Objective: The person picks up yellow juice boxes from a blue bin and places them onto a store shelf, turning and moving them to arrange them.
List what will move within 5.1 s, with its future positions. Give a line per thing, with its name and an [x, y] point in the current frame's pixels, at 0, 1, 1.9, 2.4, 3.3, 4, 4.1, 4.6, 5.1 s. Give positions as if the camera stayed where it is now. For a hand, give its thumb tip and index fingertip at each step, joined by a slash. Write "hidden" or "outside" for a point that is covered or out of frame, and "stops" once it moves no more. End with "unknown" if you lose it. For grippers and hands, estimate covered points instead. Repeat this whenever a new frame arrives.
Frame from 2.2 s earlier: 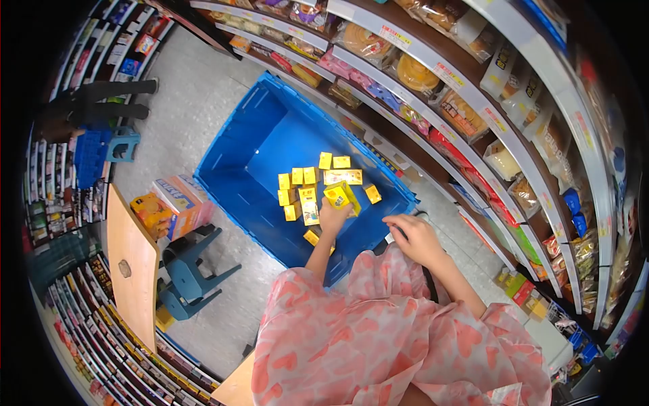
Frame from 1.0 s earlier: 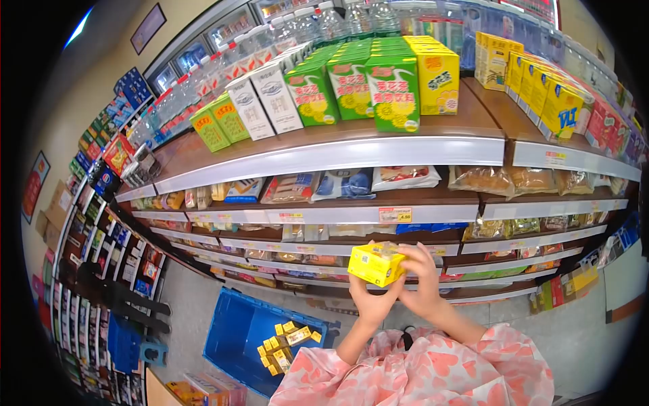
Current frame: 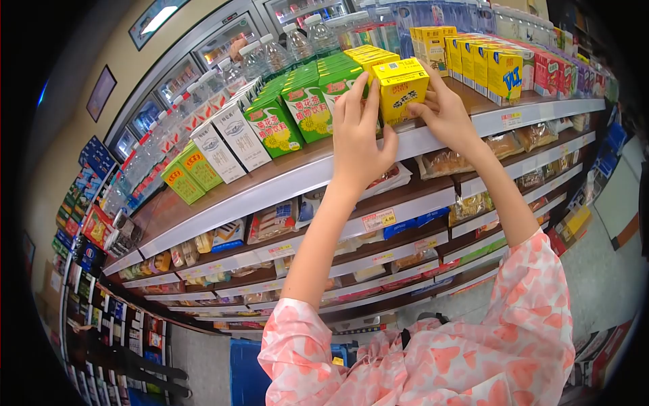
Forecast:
golden yellow milk tea carton: hidden hidden hidden hidden outside outside outside outside [300, 391]
left hand: [385, 126]/[375, 81] [386, 128]/[374, 86] [383, 127]/[385, 85] [409, 273]/[409, 250] [334, 378]/[329, 369] outside/[339, 401] [347, 405]/[343, 400] outside/[351, 405] [310, 395]/[307, 392]
right hand: [410, 105]/[414, 59] [406, 100]/[410, 69] [412, 101]/[412, 67] [416, 108]/[425, 63] [258, 330]/[242, 318] [345, 383]/[339, 375] [342, 381]/[337, 373] [353, 384]/[349, 375] [334, 380]/[329, 371]

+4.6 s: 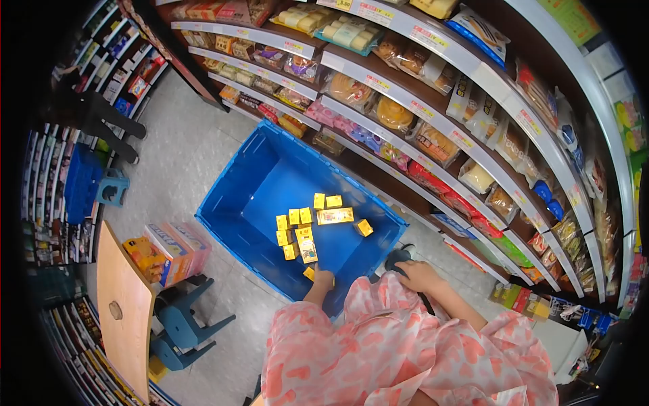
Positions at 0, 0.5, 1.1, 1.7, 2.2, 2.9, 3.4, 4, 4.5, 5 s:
golden yellow milk tea carton: [320, 279] [339, 251] [516, 268] hidden hidden hidden [640, 161] [636, 145] hidden hidden
left hand: [331, 286]/[329, 279] [343, 261]/[333, 251] [503, 273]/[505, 251] unknown
right hand: [400, 279]/[397, 264] [400, 267]/[398, 251] [504, 275]/[509, 247] [625, 262]/[637, 259] unknown

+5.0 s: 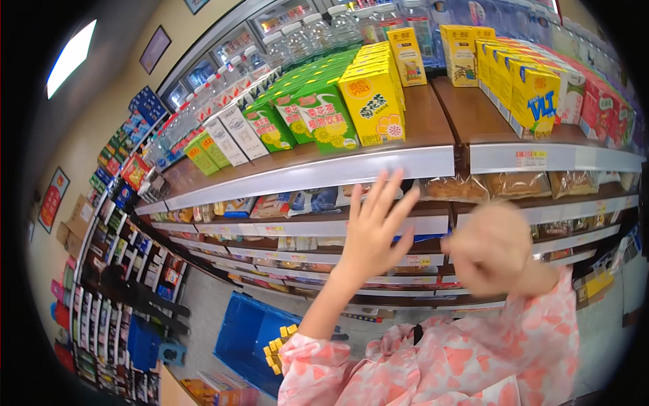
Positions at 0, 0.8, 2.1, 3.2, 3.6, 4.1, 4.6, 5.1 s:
golden yellow milk tea carton: hidden [259, 359] [288, 360] [256, 314] [285, 280] [347, 237] [412, 87] [417, 64]
left hand: [407, 224]/[415, 191] [344, 336]/[344, 329] [301, 367]/[298, 366] [274, 337]/[268, 328] [299, 303]/[296, 297] [347, 269]/[352, 261] [389, 202]/[382, 164] [381, 201]/[385, 162]
right hand: [452, 247]/[449, 246] [365, 333]/[357, 323] [304, 355]/[305, 346] [268, 326]/[271, 301] [284, 301]/[304, 271] [346, 255]/[374, 221] [455, 102]/[481, 45] [423, 59]/[427, 32]

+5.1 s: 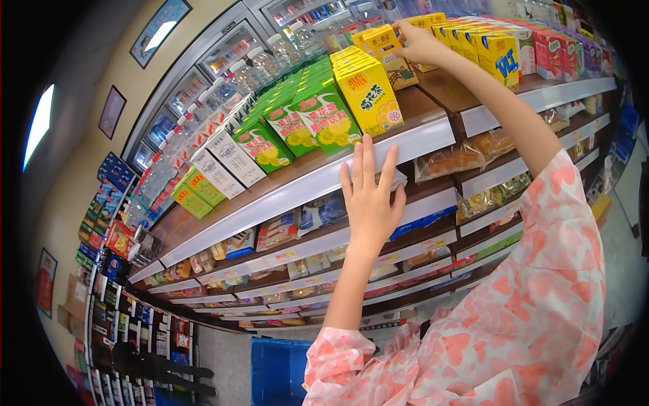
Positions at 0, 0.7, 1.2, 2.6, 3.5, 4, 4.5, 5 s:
golden yellow milk tea carton: [389, 57] [379, 55] [378, 55] [373, 52] stops
right hand: [393, 52]/[389, 28] [378, 51]/[379, 33] [377, 52]/[375, 34] [407, 210]/[400, 214] [334, 383]/[331, 382] [343, 390]/[341, 388] [342, 388]/[341, 386] [341, 386]/[339, 383]

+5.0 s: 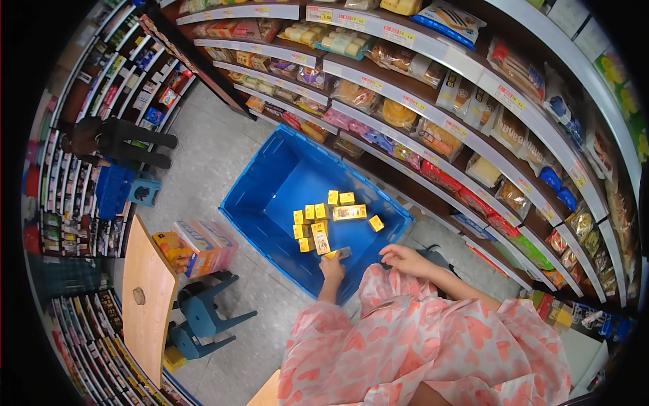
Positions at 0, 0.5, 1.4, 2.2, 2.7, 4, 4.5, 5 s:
golden yellow milk tea carton: [337, 255] [382, 225] [570, 236] [614, 269] hidden hidden hidden hidden
left hand: [342, 265]/[340, 251] [371, 240]/[370, 223] [544, 234]/[531, 204] [603, 252]/[589, 223] [611, 243]/[605, 207] [557, 255]/[559, 246] [550, 257]/[552, 246] [537, 260]/[539, 247]
right hand: [385, 260]/[380, 254] [395, 242]/[395, 212] [546, 243]/[564, 230] [611, 265]/[621, 240] unknown

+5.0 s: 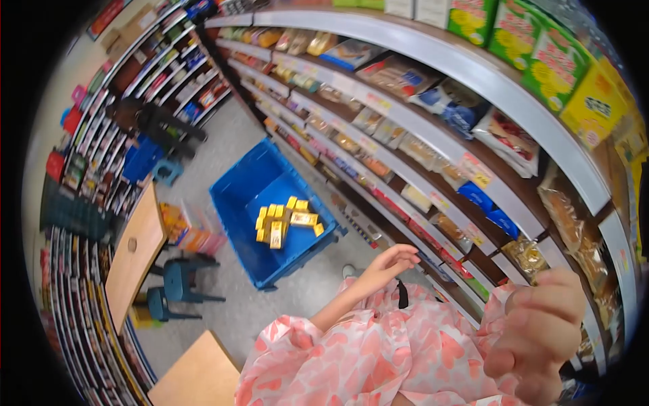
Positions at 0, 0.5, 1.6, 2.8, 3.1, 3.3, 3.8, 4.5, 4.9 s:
golden yellow milk tea carton: [262, 235] [262, 235] [262, 234] [250, 217] [248, 204] [254, 196] [352, 192] hidden [627, 133]
left hand: [408, 264]/[415, 251] [352, 249]/[360, 236] [270, 238]/[272, 237] [250, 226]/[250, 223] [248, 216]/[249, 211] [253, 212]/[255, 204] [335, 218]/[352, 207] [412, 249]/[426, 244] [403, 249]/[414, 244]
right hand: [493, 349]/[520, 390] [288, 292]/[226, 292] [269, 222]/[268, 213] [257, 210]/[255, 205] [267, 201]/[265, 192] [268, 208]/[265, 189] [352, 217]/[370, 184] unknown

